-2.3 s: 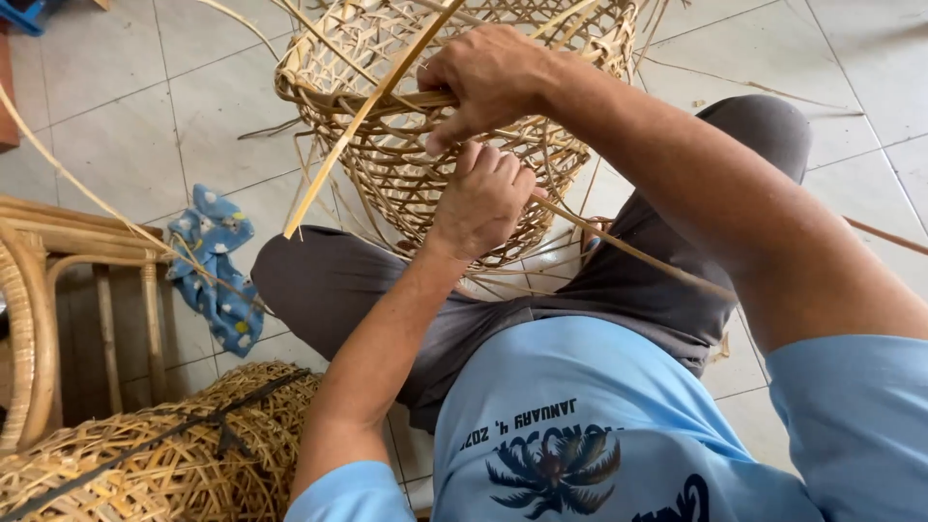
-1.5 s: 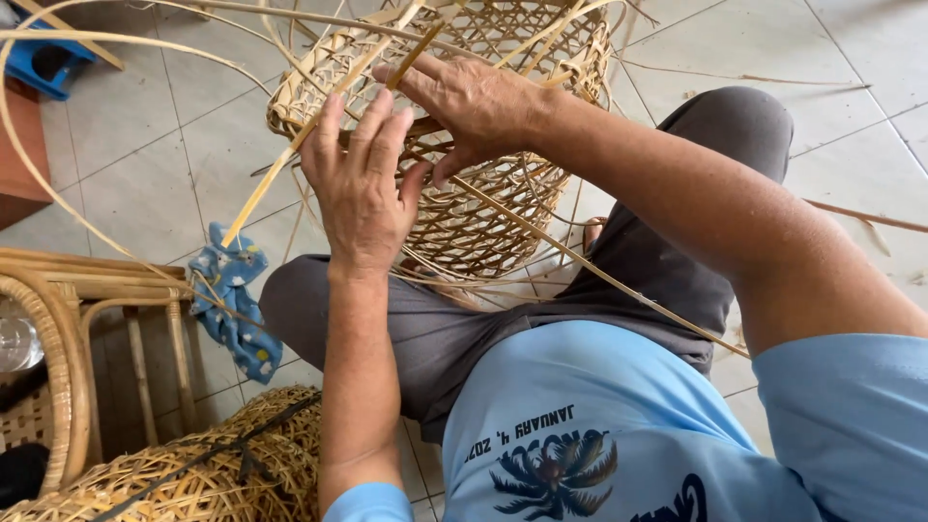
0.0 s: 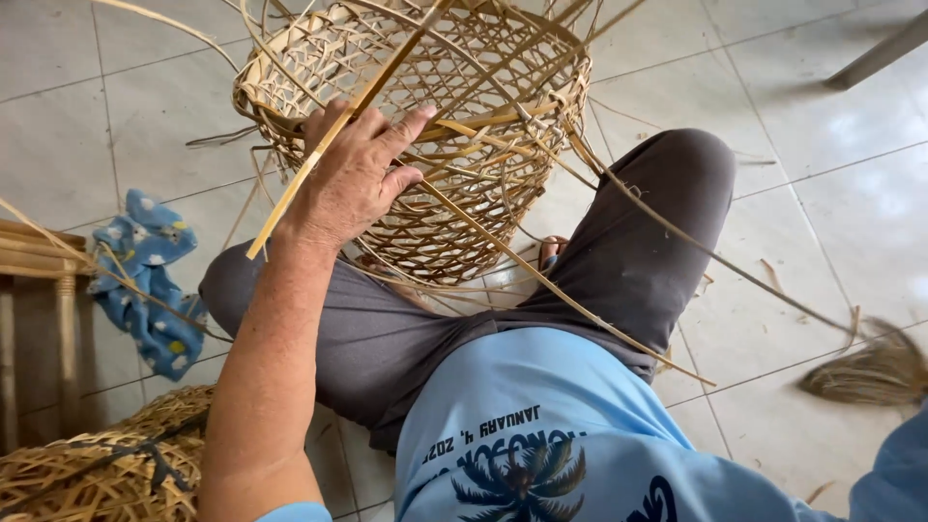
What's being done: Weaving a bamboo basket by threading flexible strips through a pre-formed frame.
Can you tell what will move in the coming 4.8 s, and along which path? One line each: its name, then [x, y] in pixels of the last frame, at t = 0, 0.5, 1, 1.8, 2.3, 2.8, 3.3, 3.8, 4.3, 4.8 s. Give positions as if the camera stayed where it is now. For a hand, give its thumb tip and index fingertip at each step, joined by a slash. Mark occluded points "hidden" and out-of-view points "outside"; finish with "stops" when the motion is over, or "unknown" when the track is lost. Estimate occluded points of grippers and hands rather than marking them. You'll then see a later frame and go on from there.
open-weave bamboo basket: [428, 142] [432, 144] [423, 152] [418, 150] [410, 152] [416, 149] [424, 145] [424, 150] [433, 147] [439, 146]
long thin bamboo weaving strip: hidden hidden outside [703, 141] [602, 84] [480, 71] [473, 71] [484, 80] [648, 295] [643, 294]
left hand: [422, 172]/[428, 109] [412, 177]/[422, 116] [414, 183]/[422, 122] [413, 181]/[428, 123] [413, 177]/[425, 121] [407, 175]/[422, 114] [407, 179]/[422, 121] [416, 180]/[427, 118] [410, 164]/[402, 83] [409, 149]/[434, 78]

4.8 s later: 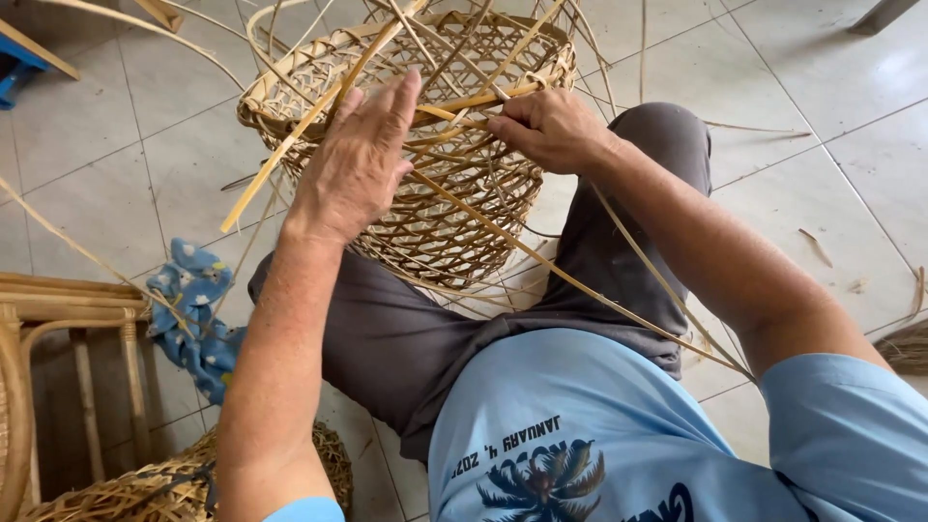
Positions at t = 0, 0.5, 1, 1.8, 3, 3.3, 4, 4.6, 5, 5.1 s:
open-weave bamboo basket: [428, 145] [426, 146] [419, 156] [424, 152] [424, 151] [422, 146] [430, 149] [460, 138] [463, 108] [455, 117]
long thin bamboo weaving strip: [652, 268] [648, 270] [597, 281] [634, 287] [598, 156] [584, 105] [721, 254] [787, 238] [769, 109] [792, 129]
left hand: [401, 152]/[405, 79] [429, 183]/[408, 77] [428, 172]/[399, 66] [444, 148]/[430, 50] [424, 163]/[422, 80] [426, 158]/[431, 78] [431, 156]/[444, 93] [477, 155]/[492, 126] [470, 185]/[460, 130] [461, 189]/[466, 120]
right hand: [492, 125]/[516, 146] [493, 142]/[525, 167] [750, 433]/[759, 427] [675, 255]/[671, 247] unknown

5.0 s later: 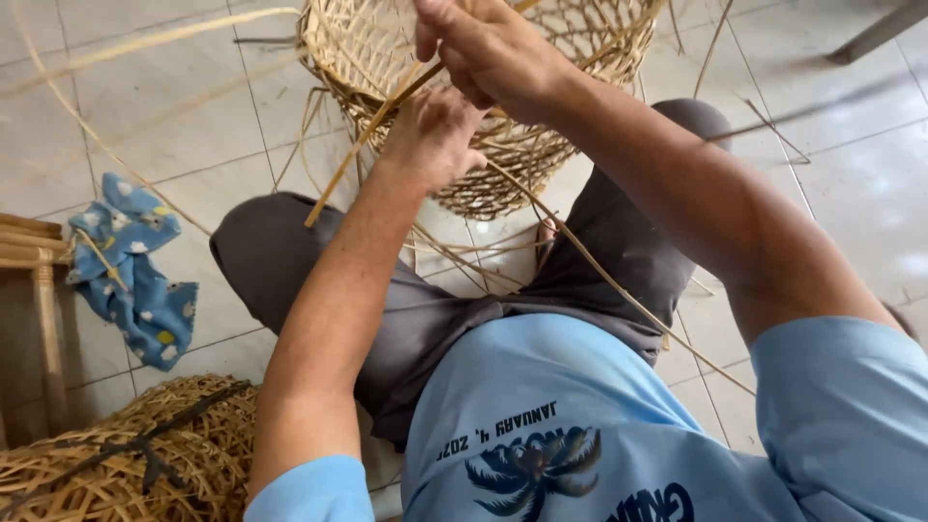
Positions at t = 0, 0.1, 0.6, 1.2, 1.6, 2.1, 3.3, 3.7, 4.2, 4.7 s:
open-weave bamboo basket: [476, 80] [470, 86] [432, 125] [446, 120] [455, 120] [440, 130] [451, 129] [435, 136] [464, 128] [438, 133]
long thin bamboo weaving strip: [812, 110] [825, 133] [810, 184] [800, 144] [807, 124] [674, 105] [804, 159] [817, 188] [121, 61] [167, 178]
left hand: [471, 161]/[468, 102] [464, 163]/[481, 91] [441, 138]/[462, 55] [444, 130]/[424, 118] [441, 129]/[440, 126] [432, 144]/[435, 127] [455, 165]/[449, 127] [516, 90]/[557, 60] [405, 91]/[369, 96] [381, 118]/[347, 132]
right hand: outside/[421, 63] outside/[428, 34] [483, 99]/[465, 31] [473, 120]/[439, 83] [479, 113]/[434, 61] [547, 86]/[543, 3] [386, 68]/[407, 99] [369, 91]/[387, 107] [372, 83]/[396, 119] [392, 91]/[391, 103]

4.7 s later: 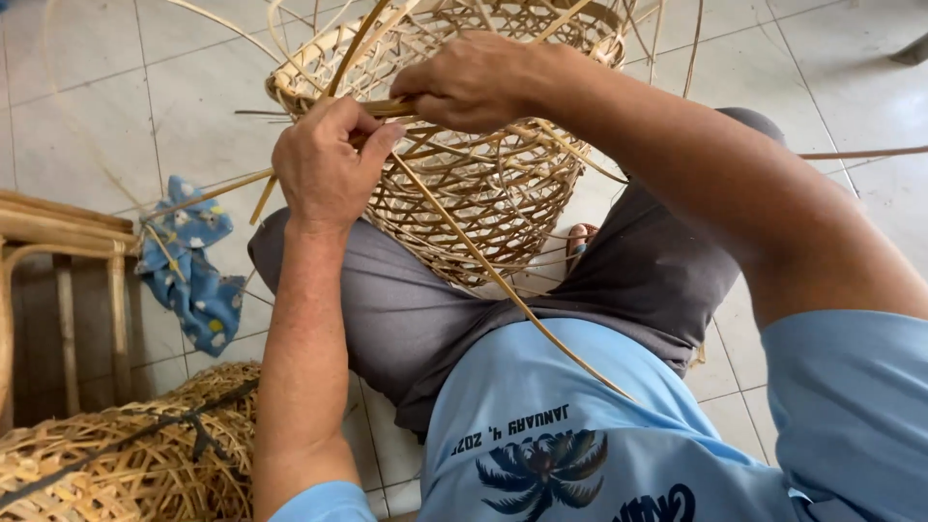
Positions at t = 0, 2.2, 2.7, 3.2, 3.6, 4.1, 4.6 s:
open-weave bamboo basket: [457, 138] [454, 142] [456, 147] [455, 149] [448, 140] [448, 110] [452, 117]
long thin bamboo weaving strip: [210, 193] [277, 1] [695, 78] [486, 328] [512, 311] [514, 387] [527, 408]
left hand: [400, 126]/[369, 142] outside [403, 114]/[396, 114] [382, 156]/[395, 129] [415, 149]/[397, 63] [409, 163]/[405, 128] [405, 163]/[409, 105]
right hand: [410, 100]/[412, 110] [440, 106]/[440, 99] [450, 106]/[437, 98] [447, 113]/[431, 105] [452, 108]/[440, 103] [470, 114]/[446, 112] [469, 121]/[441, 143]

